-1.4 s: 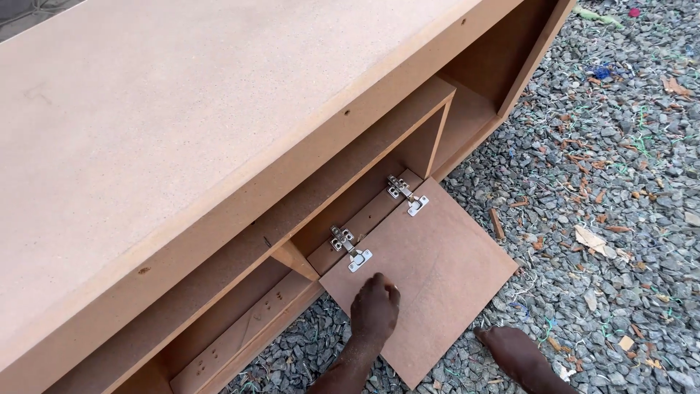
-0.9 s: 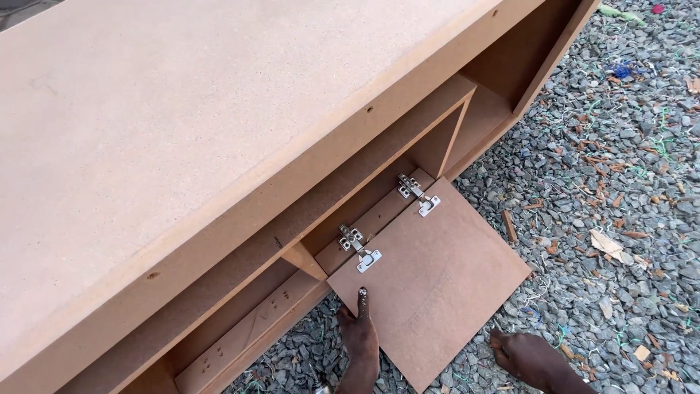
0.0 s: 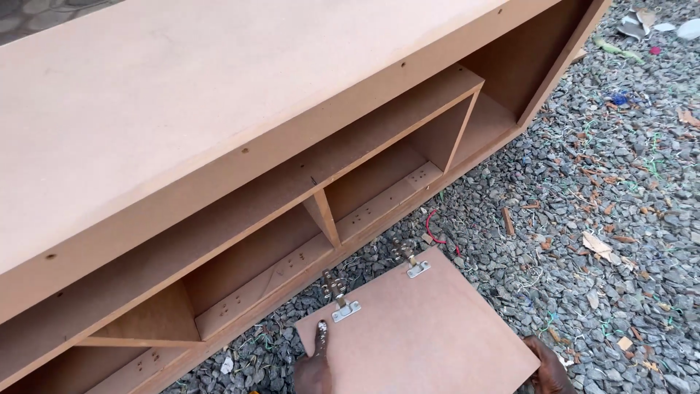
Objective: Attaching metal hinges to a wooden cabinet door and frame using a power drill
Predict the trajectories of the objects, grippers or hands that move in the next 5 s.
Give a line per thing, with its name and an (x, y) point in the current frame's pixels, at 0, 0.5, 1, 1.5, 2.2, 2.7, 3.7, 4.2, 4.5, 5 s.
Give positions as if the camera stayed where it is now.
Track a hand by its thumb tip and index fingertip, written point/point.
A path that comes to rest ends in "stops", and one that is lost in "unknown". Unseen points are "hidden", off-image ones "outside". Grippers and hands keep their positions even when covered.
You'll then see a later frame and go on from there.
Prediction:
wooden cabinet door with metal hinges: (416, 339) outside hidden hidden hidden hidden hidden hidden hidden hidden
handful of small metal screws: hidden hidden hidden hidden (430, 260) (438, 287) (456, 350) (416, 367) (422, 372) (429, 381)
right hand: (523, 337)/(515, 340) outside (283, 332)/(288, 358) (431, 193)/(434, 187) (441, 247)/(435, 252) (494, 321)/(499, 317) (477, 335)/(474, 337) (497, 327)/(502, 325) (496, 328)/(497, 331) (486, 328)/(495, 338)

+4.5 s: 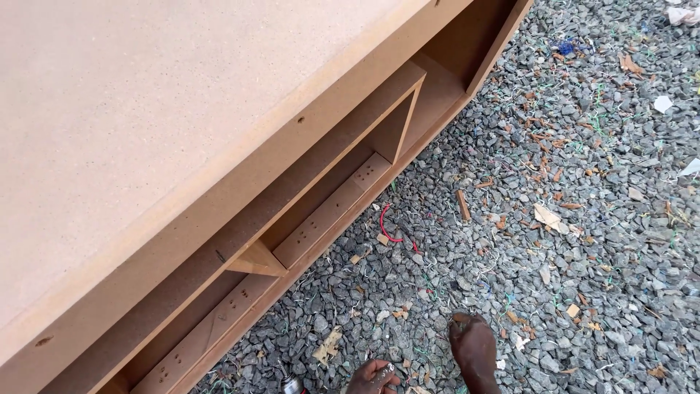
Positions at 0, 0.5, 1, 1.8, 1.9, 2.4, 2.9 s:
handful of small metal screws: (385, 372) (393, 375) (380, 346) hidden hidden hidden hidden
left hand: (392, 370)/(394, 365) (397, 372)/(397, 368) (385, 339)/(389, 348) (322, 315)/(329, 307) (316, 317)/(326, 311) (304, 326)/(312, 324) (273, 349)/(283, 346)
right hand: (451, 320)/(452, 320) (442, 323)/(451, 330) (424, 323)/(418, 328) (337, 331)/(311, 330) (343, 336)/(322, 332) (318, 343)/(314, 333) (268, 389)/(260, 373)

